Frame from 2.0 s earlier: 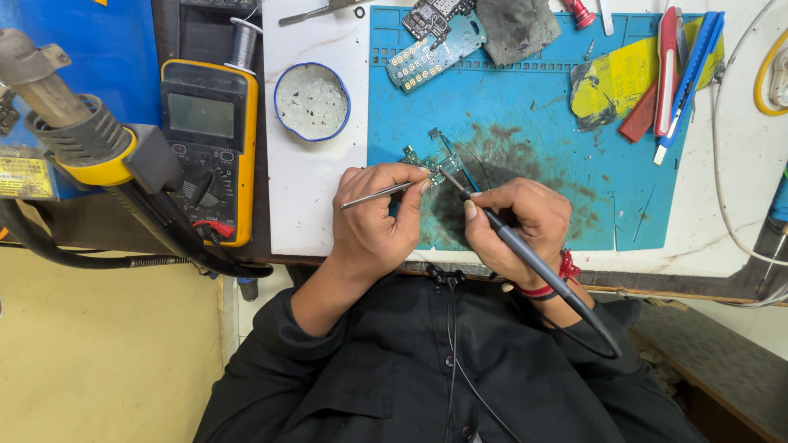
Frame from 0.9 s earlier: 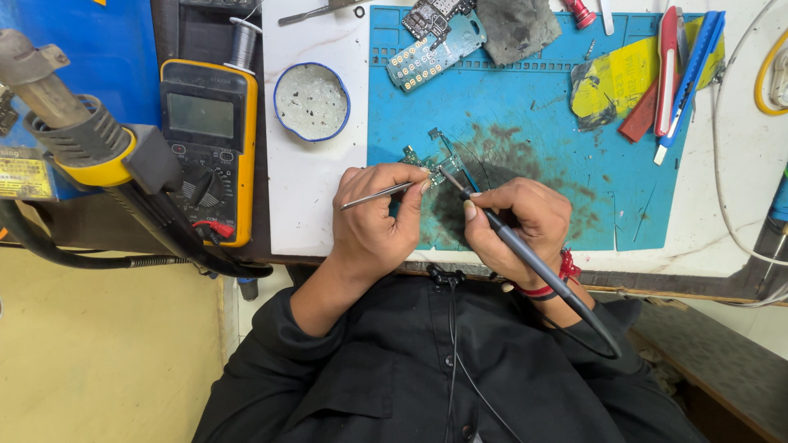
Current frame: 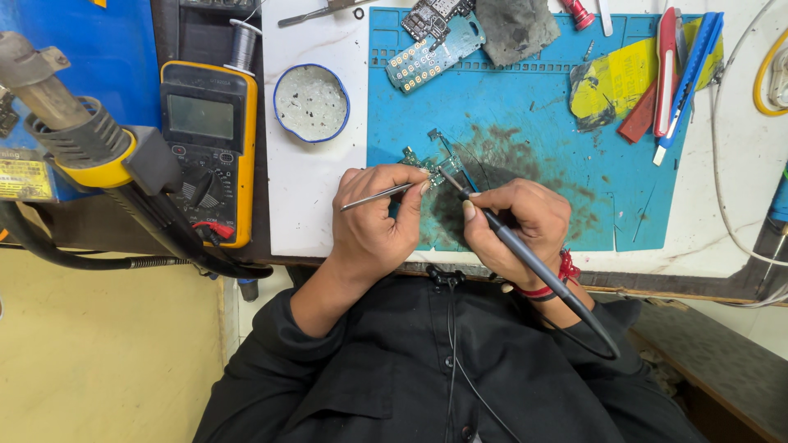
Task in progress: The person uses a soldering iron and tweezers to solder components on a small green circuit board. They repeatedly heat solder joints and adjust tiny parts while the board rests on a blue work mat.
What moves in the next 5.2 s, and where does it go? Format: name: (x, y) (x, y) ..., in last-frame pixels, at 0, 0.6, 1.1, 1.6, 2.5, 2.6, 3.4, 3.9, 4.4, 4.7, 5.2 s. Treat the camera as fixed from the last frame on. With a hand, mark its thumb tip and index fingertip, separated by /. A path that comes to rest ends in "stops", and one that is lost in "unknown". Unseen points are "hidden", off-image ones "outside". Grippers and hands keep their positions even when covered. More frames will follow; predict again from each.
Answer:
grey soldering iron: (513, 240) (511, 240) (512, 240) (514, 241) (513, 240) (511, 239) (514, 235) (491, 228) (514, 232) (512, 243) (509, 244)
right hand: (468, 206)/(477, 200) (469, 205)/(477, 199) (470, 206)/(478, 202) (470, 206)/(480, 202) (470, 205)/(479, 199) (469, 204)/(478, 200) (472, 198)/(482, 188) (458, 193)/(472, 172) (476, 196)/(487, 183) (468, 208)/(474, 197) (465, 209)/(470, 197)

